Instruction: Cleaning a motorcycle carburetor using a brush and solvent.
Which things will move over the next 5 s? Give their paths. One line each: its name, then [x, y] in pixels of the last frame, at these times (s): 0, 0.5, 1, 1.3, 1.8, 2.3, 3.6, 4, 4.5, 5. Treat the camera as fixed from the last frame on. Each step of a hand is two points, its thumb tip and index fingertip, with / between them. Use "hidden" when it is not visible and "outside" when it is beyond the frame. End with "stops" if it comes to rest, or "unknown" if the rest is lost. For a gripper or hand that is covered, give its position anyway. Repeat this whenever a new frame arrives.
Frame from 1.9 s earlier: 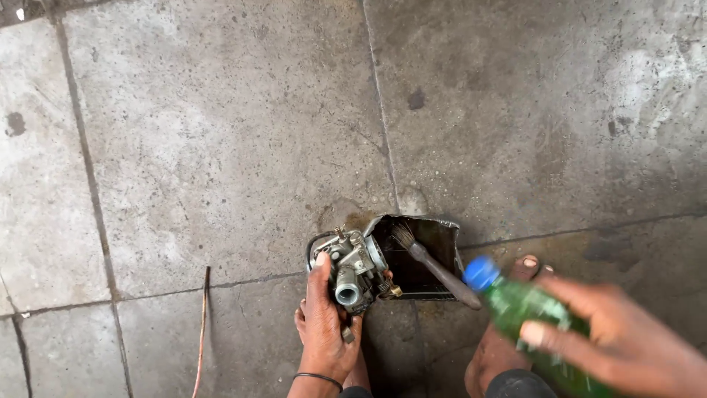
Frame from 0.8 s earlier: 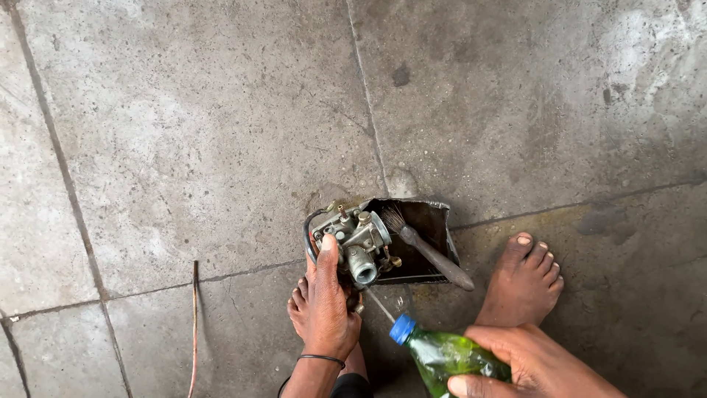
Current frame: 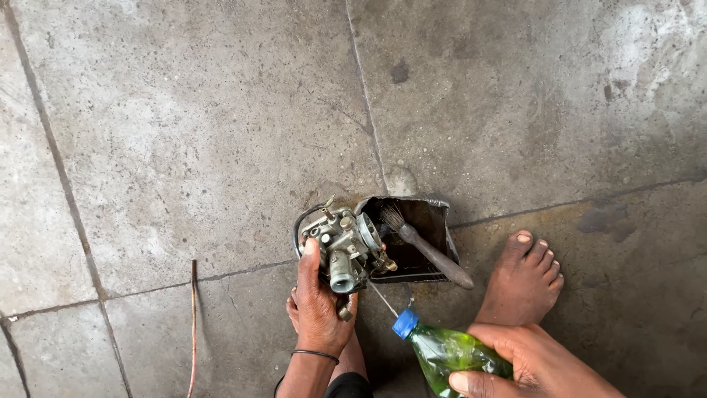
metal carburetor: [346, 247] [347, 249] [353, 250] [358, 253] [375, 269] [376, 271] [335, 243] [321, 238] [331, 248] [344, 260]
green plastic bottle with blue cap: [457, 357] [459, 351] [463, 349] [464, 353] [474, 356] [486, 351] [453, 361] [436, 357] [447, 354] [474, 368]
left hand: [305, 249]/[326, 241] [309, 250]/[327, 243] [327, 250]/[322, 229] [335, 252]/[327, 235] [360, 316]/[362, 247] [377, 327]/[367, 257] [296, 232]/[353, 218] [304, 233]/[350, 229] [317, 245]/[368, 233] [306, 227]/[368, 227]
right hand: [458, 372]/[452, 367] [455, 363]/[456, 364] [461, 363]/[457, 352] [461, 365]/[459, 359] [469, 373]/[470, 365] [485, 366]/[477, 347] [451, 374]/[460, 368] [438, 371]/[452, 357] [452, 367]/[456, 351] [472, 383]/[474, 376]

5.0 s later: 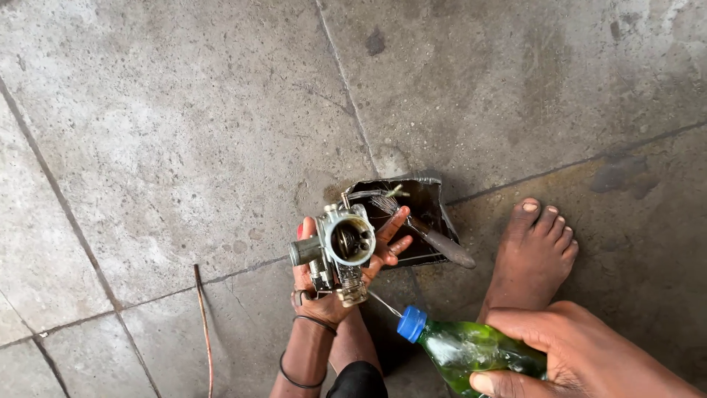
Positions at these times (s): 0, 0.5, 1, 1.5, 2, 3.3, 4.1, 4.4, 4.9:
metal carburetor: [339, 250] [349, 255] [364, 246] [363, 243] [352, 248] [335, 259] [343, 278] [352, 279] [353, 280]
green plastic bottle with blue cap: [477, 355] [485, 345] [474, 349] [484, 335] [506, 331] [481, 335] [501, 327] [494, 332] [498, 334]
left hand: [298, 218]/[360, 214] [307, 218]/[341, 219] [325, 224]/[355, 217] [329, 226]/[346, 206] [343, 274]/[340, 214] [299, 247]/[348, 228] [312, 243]/[349, 240] [325, 247]/[342, 244] [325, 250]/[341, 246]
right hand: [474, 372]/[480, 361] [484, 369]/[485, 357] [471, 370]/[476, 355] [478, 358]/[484, 351] [499, 352]/[509, 338] [482, 358]/[484, 346] [494, 352]/[502, 338] [496, 352]/[498, 340] [502, 361]/[516, 343]

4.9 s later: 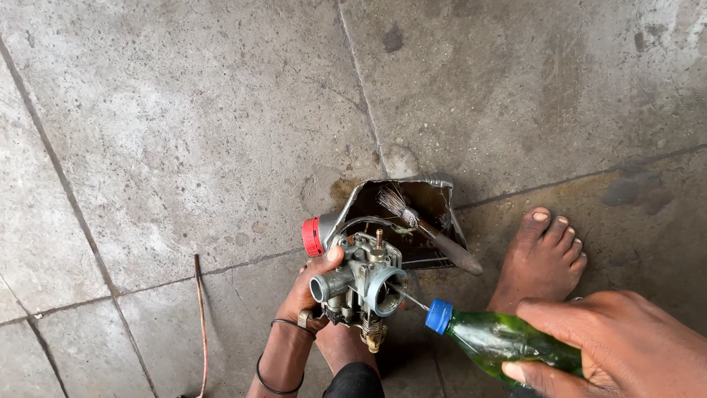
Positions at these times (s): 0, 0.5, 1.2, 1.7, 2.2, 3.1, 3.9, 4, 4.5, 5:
metal carburetor: [359, 282] [365, 282] [374, 280] [376, 280] [345, 276] [346, 276] [345, 280] [345, 279] [334, 285] [356, 277]
green plastic bottle with blue cap: [510, 346] [506, 355] [515, 342] [517, 341] [542, 217] [531, 199] [525, 190] stops
dark-handled cleaning brush: [432, 232] [432, 232] [432, 232] [432, 232] [432, 232] [432, 232] [428, 232] [420, 229] [401, 256] [492, 230]
left hand: [333, 250]/[348, 246] [337, 253]/[351, 250] [341, 252]/[352, 251] [344, 252]/[354, 255] [316, 244]/[374, 255] [318, 243]/[373, 257] [314, 243]/[372, 253] [315, 244]/[373, 254] [299, 250]/[361, 253] [324, 263]/[349, 242]
right hand: [513, 374]/[527, 356] [510, 377]/[536, 367] [525, 366]/[531, 354] [522, 363]/[533, 358] [534, 239]/[544, 213] [511, 212]/[547, 188] [457, 267]/[465, 237] [448, 263]/[450, 230] [421, 268]/[385, 240] [501, 239]/[511, 224]

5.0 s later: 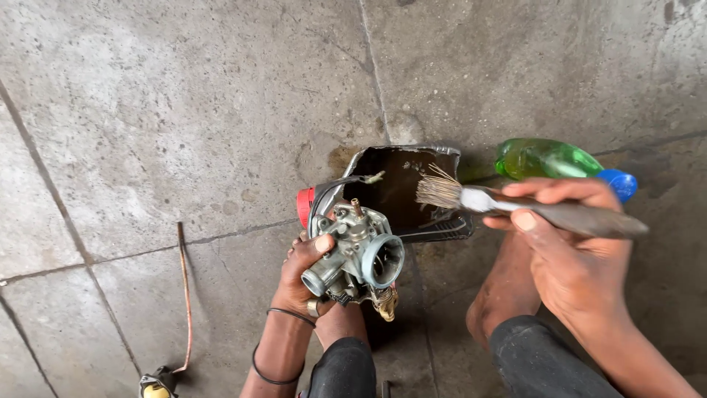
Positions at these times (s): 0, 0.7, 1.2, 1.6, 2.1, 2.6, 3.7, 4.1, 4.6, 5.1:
metal carburetor: [356, 254] [374, 249] [382, 258] [375, 255] [377, 253] [382, 251] [378, 260] [381, 260] [383, 268] [374, 262]
dark-handled cleaning brush: [528, 208] [534, 289] [553, 264] [569, 265] [582, 272] [573, 251] [568, 270] [573, 246] [554, 250] [543, 320]
left hand: [322, 239]/[348, 217] [347, 234]/[363, 221] [356, 249]/[329, 235] [349, 249]/[318, 225] [352, 251]/[323, 224] [368, 259]/[324, 225] [367, 261]/[330, 226] [360, 269]/[341, 232] [361, 249]/[329, 230] [360, 245]/[330, 232]
right hand: [520, 218]/[533, 202] [439, 267]/[441, 246] [442, 269]/[441, 256] [459, 280]/[459, 270] [470, 271]/[466, 256] [462, 261]/[463, 246] [461, 259]/[460, 245] [458, 264]/[453, 249] [450, 258]/[451, 244] [459, 278]/[466, 274]

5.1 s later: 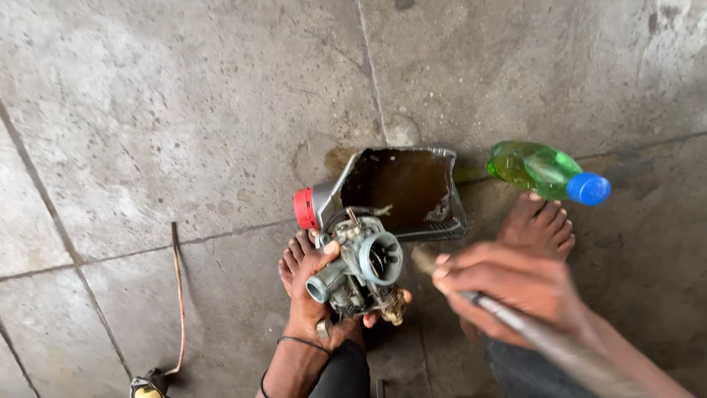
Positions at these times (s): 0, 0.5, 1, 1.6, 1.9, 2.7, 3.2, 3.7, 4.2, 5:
metal carburetor: [358, 268] [368, 268] [373, 270] [378, 276] [363, 266] [369, 262] [360, 264] [370, 258] [393, 297] [418, 345]
dark-handled cleaning brush: [519, 325] [509, 326] [513, 302] [552, 270] [533, 312] [574, 310] [524, 333] [568, 310] [568, 306] [510, 356]
left hand: [343, 251]/[313, 238] [345, 250]/[312, 233] [348, 259]/[326, 239] [355, 254]/[314, 231] [336, 250]/[307, 233] [339, 251]/[310, 230] [343, 250]/[313, 228] [356, 273]/[329, 226] [409, 320]/[354, 259] [403, 367]/[417, 323]
right hand: [440, 286]/[446, 281] [440, 288]/[431, 274] [424, 271]/[427, 262] [434, 272]/[436, 265] [434, 287]/[441, 287] [442, 289]/[445, 277] [433, 292]/[438, 282] [499, 294]/[486, 258] [535, 299]/[531, 261] [505, 366]/[497, 372]

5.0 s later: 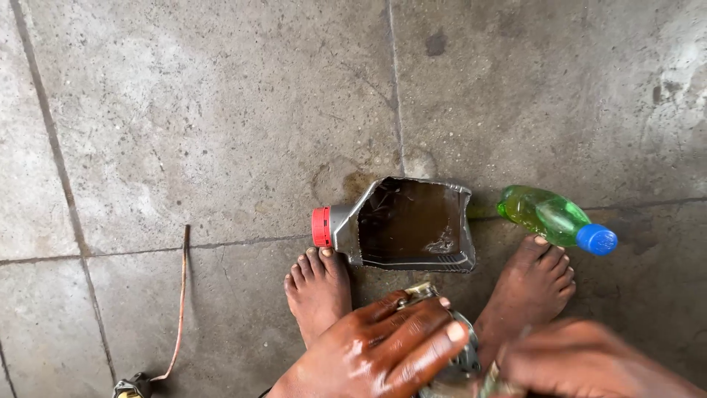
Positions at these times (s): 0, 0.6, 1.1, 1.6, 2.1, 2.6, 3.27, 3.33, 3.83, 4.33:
metal carburetor: [447, 343] [442, 329] [432, 322] [439, 317] [423, 298] [364, 287] [380, 318] [388, 323] [401, 299] [396, 298]
green plastic bottle with blue cap: [551, 218] [551, 218] [551, 218] [551, 218] [551, 218] [551, 218] [551, 218] [551, 218] [551, 218] [522, 206]
dark-handled cleaning brush: [540, 352] [497, 383] [572, 349] [569, 378] [527, 383] [503, 263] [430, 224] stops
left hand: [429, 365]/[451, 320] [413, 320]/[436, 288] [406, 326]/[452, 310] [412, 321]/[454, 312] [386, 326]/[430, 297] [379, 309]/[338, 243] [359, 260]/[395, 267] [374, 254]/[407, 267] [377, 253]/[409, 246] [368, 275]/[342, 260]
right hand: [517, 382]/[508, 388] [477, 395]/[467, 376] [481, 349]/[473, 328] [462, 369]/[465, 353] [462, 366]/[456, 347] [471, 273]/[467, 252] [419, 381]/[421, 255] [408, 394]/[405, 266] [417, 366]/[428, 240] [528, 247]/[525, 152]

